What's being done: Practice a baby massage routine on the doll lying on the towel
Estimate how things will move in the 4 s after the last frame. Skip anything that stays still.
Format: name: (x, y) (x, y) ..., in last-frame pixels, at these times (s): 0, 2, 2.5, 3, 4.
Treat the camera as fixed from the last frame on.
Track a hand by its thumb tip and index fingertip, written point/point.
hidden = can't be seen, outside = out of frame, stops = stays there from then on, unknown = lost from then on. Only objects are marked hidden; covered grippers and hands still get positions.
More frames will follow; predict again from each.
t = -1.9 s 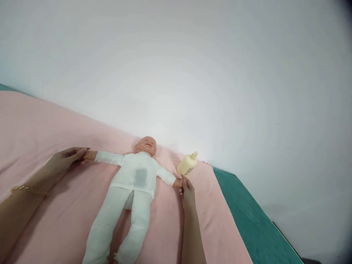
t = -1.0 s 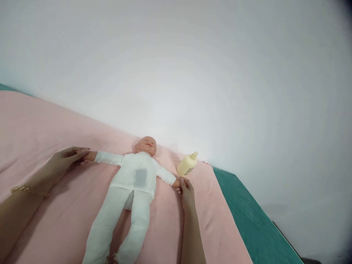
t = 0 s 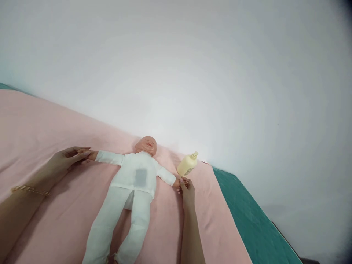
left hand: (93, 151)/(91, 149) (80, 150)/(70, 147) outside outside (101, 221)/(99, 204)
right hand: (180, 177)/(181, 179) (185, 177)/(184, 176) (185, 177)/(185, 175) (184, 178)/(184, 175) (155, 185)/(153, 174)

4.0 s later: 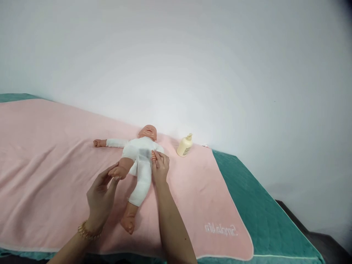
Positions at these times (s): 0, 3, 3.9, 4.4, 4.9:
left hand: (118, 174)/(115, 167) (111, 180)/(111, 168) unknown
right hand: (155, 158)/(153, 151) (167, 155)/(170, 151) (180, 158)/(180, 160) (164, 156)/(166, 151) (153, 160)/(149, 153)

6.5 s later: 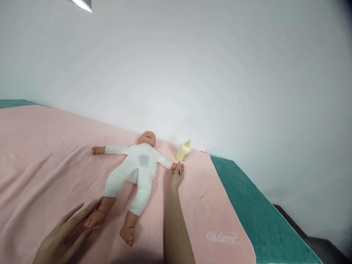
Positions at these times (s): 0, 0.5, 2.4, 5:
left hand: (88, 227)/(95, 204) (120, 173)/(116, 158) (94, 226)/(99, 208) (102, 208)/(102, 190)
right hand: (179, 164)/(179, 164) (157, 166)/(156, 158) (176, 162)/(176, 162) (171, 163)/(173, 159)

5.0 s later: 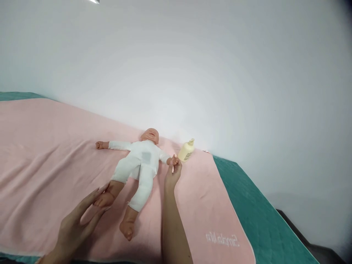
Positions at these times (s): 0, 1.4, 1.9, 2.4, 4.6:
right hand: (172, 161)/(175, 157) (180, 163)/(180, 161) (182, 165)/(180, 166) (170, 161)/(173, 155) (121, 237)/(149, 209)

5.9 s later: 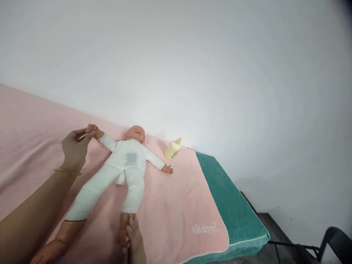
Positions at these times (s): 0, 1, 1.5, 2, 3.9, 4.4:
right hand: (99, 260)/(118, 222) (142, 189)/(140, 176) (130, 242)/(130, 225) (124, 248)/(123, 233) (111, 249)/(113, 230) (127, 234)/(120, 220)

